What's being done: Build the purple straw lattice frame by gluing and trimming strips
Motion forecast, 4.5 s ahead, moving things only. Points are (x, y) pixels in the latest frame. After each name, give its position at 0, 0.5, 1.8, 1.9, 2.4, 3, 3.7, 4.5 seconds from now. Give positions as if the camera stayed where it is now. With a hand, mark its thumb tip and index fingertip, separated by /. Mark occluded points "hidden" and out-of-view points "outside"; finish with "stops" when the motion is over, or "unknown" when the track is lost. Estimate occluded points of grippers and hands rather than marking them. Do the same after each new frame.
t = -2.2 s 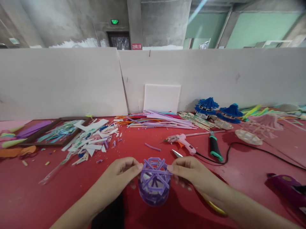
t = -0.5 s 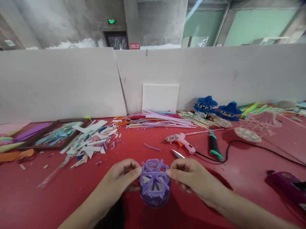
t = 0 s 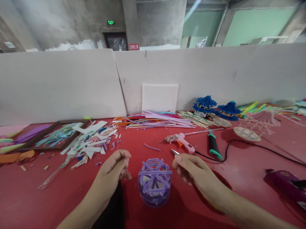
purple straw lattice frame: (154, 183) (154, 183) (147, 172) (148, 171) (148, 168) (145, 170) (148, 173) (148, 174)
pink hot glue gun: (180, 139) (180, 139) (180, 139) (180, 139) (178, 136) (186, 152) (180, 177) (182, 178)
short purple strip: (155, 172) (155, 172) (146, 164) (147, 164) (148, 166) (148, 170) (152, 175) (152, 175)
left hand: (132, 158)/(128, 158) (127, 154)/(122, 144) (137, 177)/(137, 153) (141, 179)/(137, 153) (153, 181)/(142, 154) (150, 180)/(139, 154) (151, 183)/(141, 157) (150, 181)/(142, 158)
right hand: (173, 154)/(176, 171) (168, 156)/(169, 158) (159, 148)/(157, 147) (151, 149)/(151, 143) (186, 144)/(184, 143) (186, 163)/(179, 162) (188, 173)/(183, 177) (188, 168)/(187, 179)

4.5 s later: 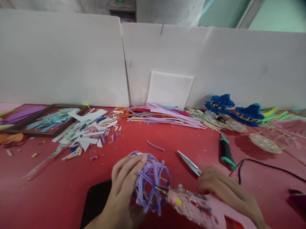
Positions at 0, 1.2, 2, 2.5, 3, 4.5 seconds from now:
purple straw lattice frame: (151, 181) (151, 191) (158, 185) stops
pink hot glue gun: (210, 211) (214, 210) (185, 139) (193, 141) stops
short purple strip: (156, 185) (154, 191) (160, 177) stops
short purple strip: (155, 147) (155, 147) (155, 147) (156, 146) (164, 169) hidden
left hand: (152, 191)/(145, 162) (150, 200)/(144, 165) (136, 146)/(141, 135) (152, 145)/(151, 141) (143, 157)/(138, 153) (158, 147)/(154, 155)
right hand: (207, 185)/(203, 199) (209, 189)/(204, 198) (187, 141)/(185, 141) (162, 142)/(161, 144) (175, 158)/(176, 151) (175, 150)/(170, 156)

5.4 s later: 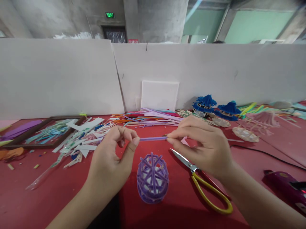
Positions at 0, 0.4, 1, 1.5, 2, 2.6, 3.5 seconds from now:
short purple strip: (153, 139) (151, 163) (152, 167) stops
left hand: (134, 138)/(127, 146) (134, 160)/(130, 167) (136, 165)/(121, 173) (137, 169)/(121, 175) (136, 168)/(121, 175) (138, 171)/(123, 176) (149, 192)/(134, 158)
right hand: (171, 136)/(172, 144) (167, 160)/(169, 168) (164, 164)/(167, 169) (164, 167)/(170, 171) (164, 166)/(172, 172) (164, 166)/(171, 171) (186, 146)/(188, 148)

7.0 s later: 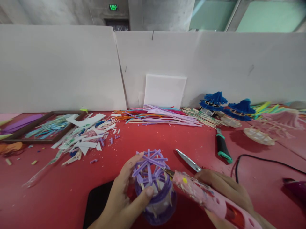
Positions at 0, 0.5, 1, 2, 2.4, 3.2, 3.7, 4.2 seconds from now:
purple straw lattice frame: (153, 184) (148, 170) (150, 173) (158, 182) (159, 184) (161, 186) stops
pink hot glue gun: (215, 202) (214, 192) (198, 149) (186, 152) stops
short purple strip: (149, 160) (148, 159) (150, 162) (160, 173) (161, 175) (163, 178) stops
left hand: (152, 182)/(143, 158) (149, 175)/(128, 148) (144, 179)/(127, 151) (154, 194)/(141, 158) (154, 196)/(142, 159) (154, 202)/(157, 169) (150, 205)/(156, 168) (151, 204)/(156, 169)
right hand: (204, 196)/(195, 192) (206, 195)/(197, 180) (195, 160)/(198, 168) (186, 197)/(179, 197) (184, 197)/(176, 194) (188, 197)/(178, 198) (190, 200)/(180, 203) (191, 200)/(179, 203)

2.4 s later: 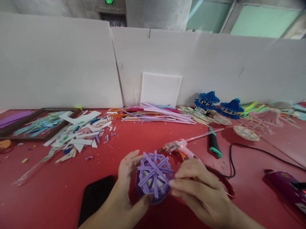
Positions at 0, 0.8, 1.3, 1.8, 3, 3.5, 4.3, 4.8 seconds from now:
purple straw lattice frame: (154, 177) (156, 179) (156, 181) (156, 181) (151, 173) (147, 183) (149, 175) (142, 166)
pink hot glue gun: (180, 147) (180, 147) (180, 147) (180, 147) (180, 146) (182, 143) (195, 149) (197, 161)
short purple strip: (156, 169) (158, 171) (158, 173) (158, 172) (150, 163) (147, 173) (150, 166) (142, 158)
left hand: (149, 189)/(138, 155) (149, 194)/(152, 163) (146, 198)/(151, 163) (146, 197)/(151, 163) (139, 172)/(122, 142) (142, 174)/(140, 149) (145, 184)/(133, 156) (144, 178)/(133, 147)
right hand: (177, 188)/(169, 185) (181, 187)/(172, 189) (183, 190)/(173, 193) (183, 190)/(172, 193) (188, 150)/(192, 153) (187, 149)/(188, 153) (187, 157)/(189, 162) (186, 169)/(184, 166)

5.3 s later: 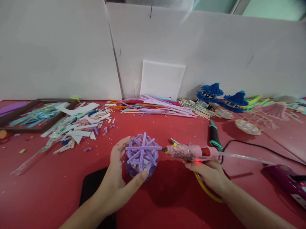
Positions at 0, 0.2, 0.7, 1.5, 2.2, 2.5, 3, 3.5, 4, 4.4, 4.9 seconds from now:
pink hot glue gun: (193, 153) (193, 153) (194, 153) (193, 153) (192, 142) (182, 136) (180, 133) (177, 130) stops
left hand: (144, 167)/(130, 140) (143, 173)/(130, 143) (157, 191)/(154, 175) (153, 176)/(153, 169) (152, 176)/(151, 161) (152, 175)/(151, 156) (151, 176)/(152, 161) (138, 173)/(124, 154) (144, 179)/(130, 154) (146, 183)/(130, 156) (147, 185)/(130, 153)
right hand: (184, 163)/(177, 156) (184, 163)/(176, 155) (184, 162)/(178, 159) (184, 162)/(181, 160) (188, 154)/(190, 156) (182, 142)/(185, 140) (182, 138)/(185, 133) (165, 152)/(157, 151) (166, 152)/(158, 153) stops

